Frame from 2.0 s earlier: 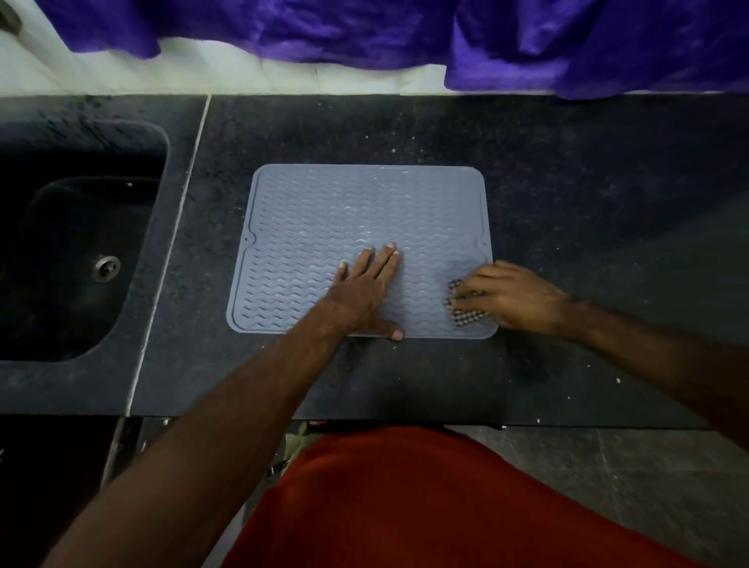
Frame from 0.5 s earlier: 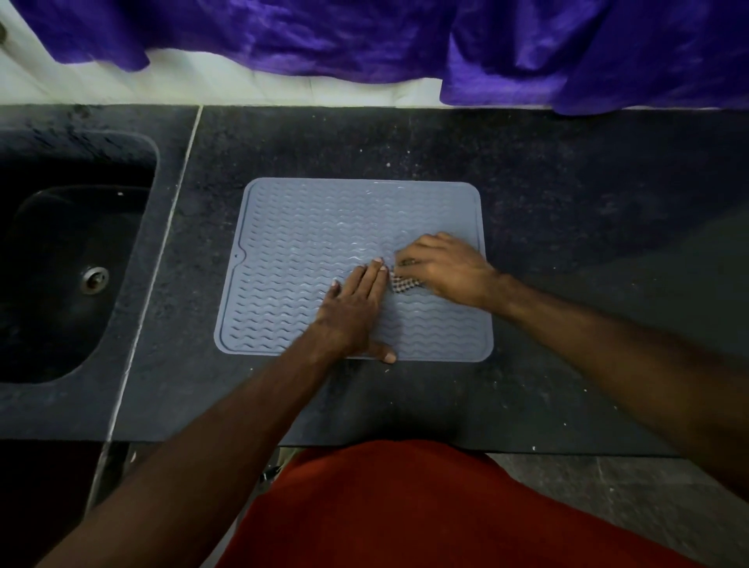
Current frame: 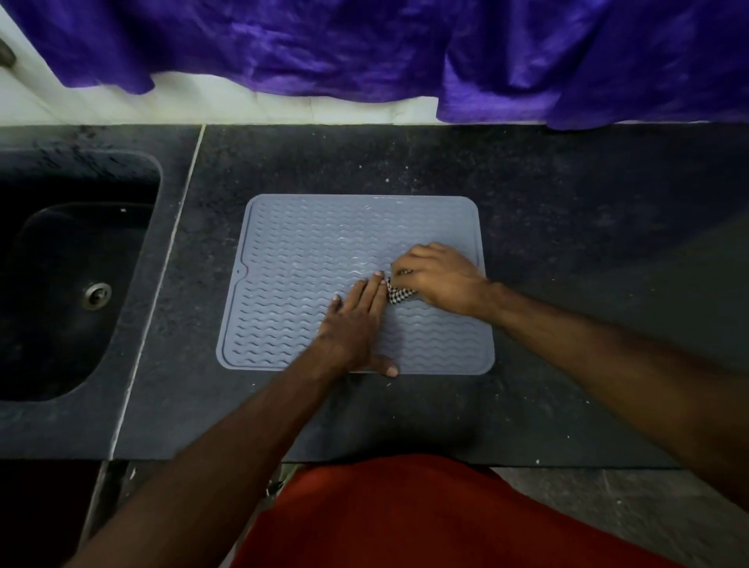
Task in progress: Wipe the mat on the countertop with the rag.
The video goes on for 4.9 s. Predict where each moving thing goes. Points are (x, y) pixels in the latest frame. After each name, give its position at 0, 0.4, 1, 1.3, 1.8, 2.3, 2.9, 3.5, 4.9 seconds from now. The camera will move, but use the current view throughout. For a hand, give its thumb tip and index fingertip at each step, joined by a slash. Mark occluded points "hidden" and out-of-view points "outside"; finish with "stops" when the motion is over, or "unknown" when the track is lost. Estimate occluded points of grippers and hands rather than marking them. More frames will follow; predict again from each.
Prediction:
black-and-white checkered rag: (400, 290) (463, 282) (409, 257) (349, 271) (351, 271) (347, 273) (376, 246) (362, 241) (322, 234)
left hand: (396, 371)/(382, 276) (397, 371)/(383, 275) (326, 347)/(296, 259) (325, 349)/(297, 259) (325, 350)/(318, 264) (324, 350)/(318, 264) (323, 350)/(317, 264) (318, 333)/(309, 244) (317, 333)/(315, 241)
right hand: (417, 292)/(395, 286) (488, 297)/(459, 282) (412, 265)/(396, 257) (360, 272)/(344, 267) (364, 279)/(348, 271) (359, 274)/(351, 274) (363, 281)/(371, 282) (384, 241)/(355, 225) (343, 242)/(328, 237)

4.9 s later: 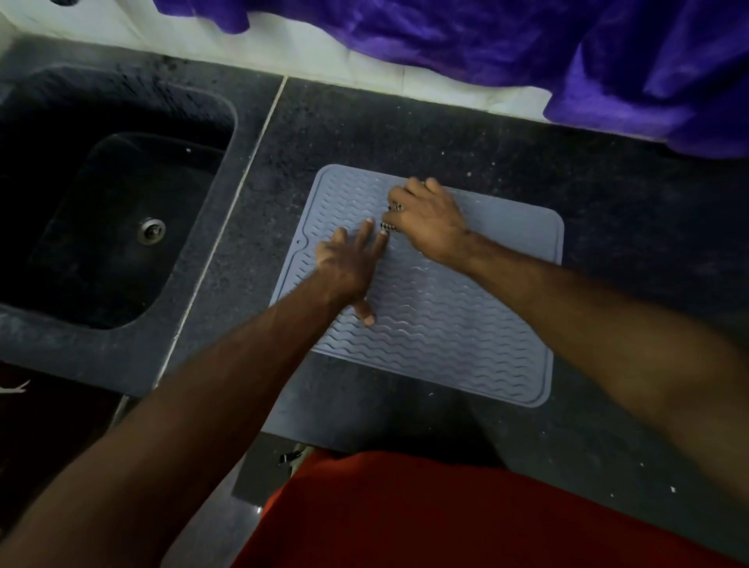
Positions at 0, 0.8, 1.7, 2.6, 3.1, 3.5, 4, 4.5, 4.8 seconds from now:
black-and-white checkered rag: (391, 220) (475, 177) (452, 194) (534, 211) (585, 211) (549, 258) (532, 257) (528, 294) (525, 389)
left hand: (366, 323)/(382, 227) (420, 288)/(432, 202) (420, 293)/(434, 207) (420, 292)/(435, 207) (496, 299)/(521, 208) (504, 315)/(524, 223) stops
right hand: (411, 233)/(396, 225) (465, 173)/(459, 154) (451, 200)/(439, 189) (535, 222)/(520, 208) (579, 202)/(574, 187) (552, 264)/(553, 246) (550, 266)/(542, 247) (539, 309)/(535, 285) (541, 421)/(532, 391)

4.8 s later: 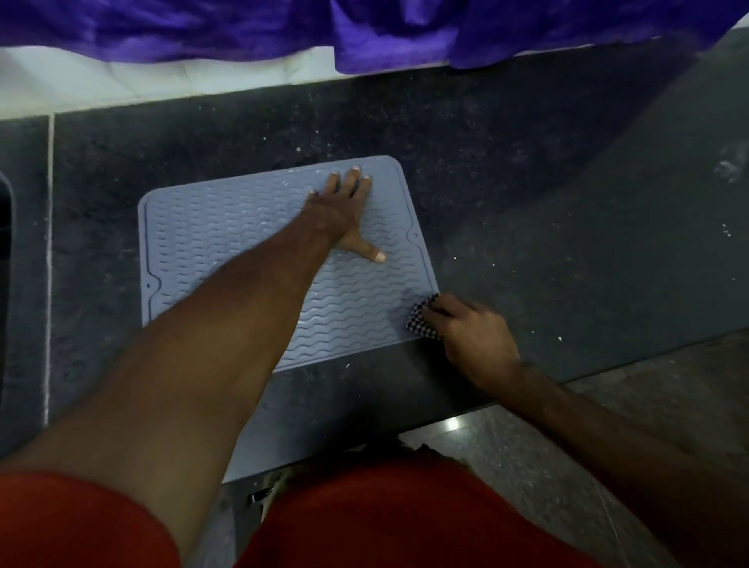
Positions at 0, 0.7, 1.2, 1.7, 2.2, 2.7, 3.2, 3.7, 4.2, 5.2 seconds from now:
black-and-white checkered rag: (424, 319) (434, 313) (219, 219) (132, 199) (130, 210) (133, 279) (136, 312) (132, 307) (150, 390) outside
left hand: (381, 263)/(365, 175) (369, 317)/(347, 248) (139, 287)/(126, 233) (72, 218)/(101, 175) (105, 212)/(149, 183) (113, 227)/(145, 183) (147, 230)/(147, 182) (150, 230)/(146, 182) (146, 231)/(143, 184) outside
right hand: (446, 339)/(430, 318) (431, 318)/(414, 301) (218, 214)/(204, 214) (156, 205)/(145, 193) (154, 217)/(144, 195) (162, 290)/(156, 270) (163, 326)/(155, 300) (166, 321)/(154, 303) (178, 405)/(157, 382) outside

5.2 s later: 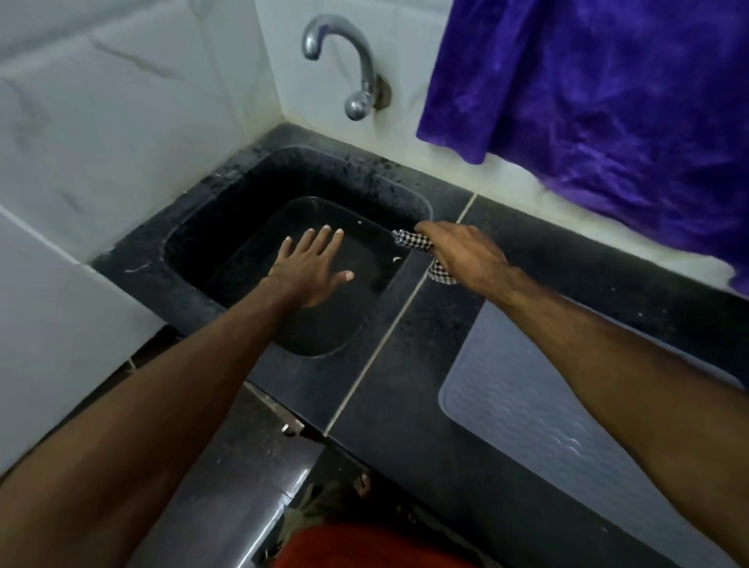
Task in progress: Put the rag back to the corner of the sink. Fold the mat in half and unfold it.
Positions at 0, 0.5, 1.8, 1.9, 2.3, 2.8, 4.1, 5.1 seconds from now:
black-and-white checkered rag: (424, 249) (338, 185) (267, 130) stops
gray ribbed silicone mat: (603, 422) (603, 422) (603, 422) (603, 422) (603, 422) (603, 422) (575, 399) (615, 405)
left hand: (351, 268)/(337, 226) (273, 210)/(255, 171) (246, 161)/(239, 135) (246, 164)/(238, 139) (249, 183)/(241, 158) (364, 227)/(354, 188) (474, 333)/(460, 329) (673, 345)/(663, 347)
right hand: (430, 245)/(420, 235) (343, 177)/(337, 164) (271, 145)/(265, 133) (271, 153)/(264, 129) (274, 155)/(272, 122) (370, 203)/(388, 170) (746, 479)/(735, 478) (689, 350)/(709, 358)

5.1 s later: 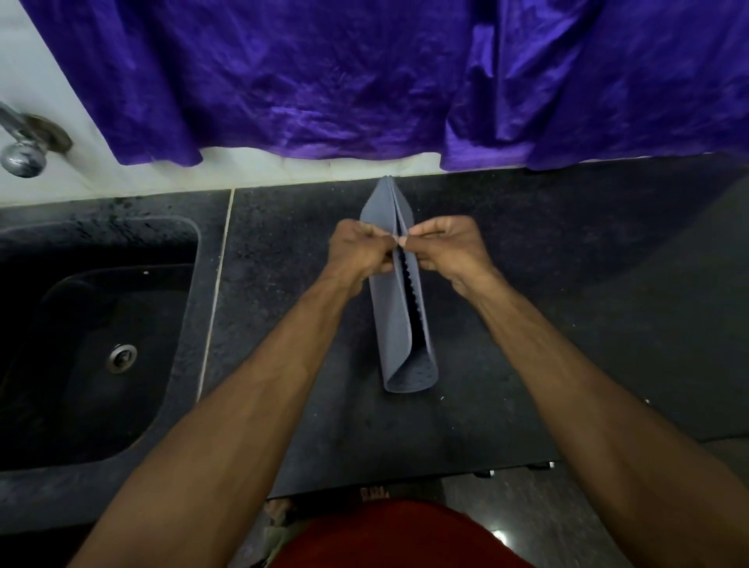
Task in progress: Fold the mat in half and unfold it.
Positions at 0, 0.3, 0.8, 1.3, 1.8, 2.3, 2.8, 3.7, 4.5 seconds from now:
gray ribbed silicone mat: (400, 305) (404, 305) (413, 304) (350, 262) (244, 272) (261, 293) (262, 302) (278, 306) (282, 308)
left hand: (396, 240)/(393, 244) (401, 238)/(396, 241) (408, 236)/(409, 242) (300, 186)/(308, 147) (220, 228)/(229, 228) (238, 255)/(253, 257) (240, 358)/(251, 355) (295, 411)/(289, 345) (298, 413)/(297, 348)
right hand: (398, 239)/(409, 238) (401, 237)/(405, 238) (402, 247)/(413, 242) (339, 195)/(329, 189) (253, 225)/(245, 221) (252, 242)/(256, 243) (291, 263)/(293, 252) (326, 303)/(328, 268) (330, 305)/(331, 271)

